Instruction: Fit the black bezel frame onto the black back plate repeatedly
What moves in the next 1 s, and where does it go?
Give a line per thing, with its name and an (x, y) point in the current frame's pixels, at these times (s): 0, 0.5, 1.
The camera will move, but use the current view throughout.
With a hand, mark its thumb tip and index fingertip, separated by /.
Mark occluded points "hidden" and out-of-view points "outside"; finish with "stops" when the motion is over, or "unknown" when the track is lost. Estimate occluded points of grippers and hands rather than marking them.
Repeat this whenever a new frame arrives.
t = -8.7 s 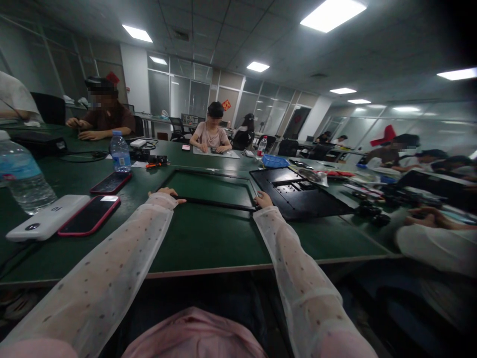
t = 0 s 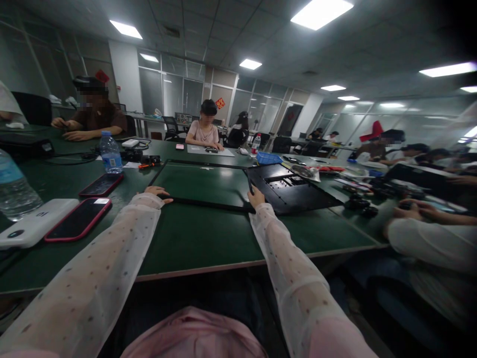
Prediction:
black bezel frame: (205, 186) (202, 186) (195, 178)
left hand: (177, 199)/(172, 194) (178, 197)/(168, 196) (168, 191)/(160, 191)
right hand: (249, 193)/(249, 186) (247, 194)/(248, 187) (258, 188)/(260, 181)

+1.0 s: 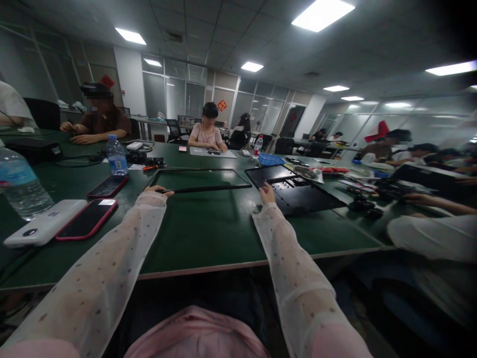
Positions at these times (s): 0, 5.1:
black bezel frame: (198, 179) (210, 185)
black back plate: (292, 189) (209, 186)
left hand: (171, 192)/(164, 192) (161, 191)/(160, 189)

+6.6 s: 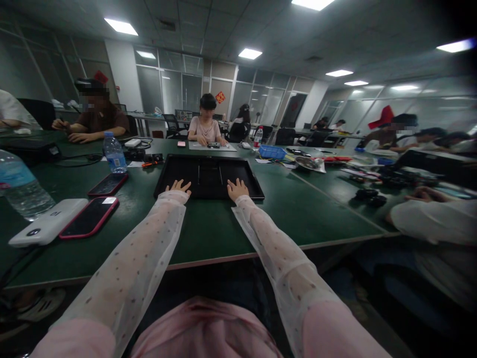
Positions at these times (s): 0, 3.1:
left hand: (189, 190)/(189, 183) (155, 184)/(153, 186)

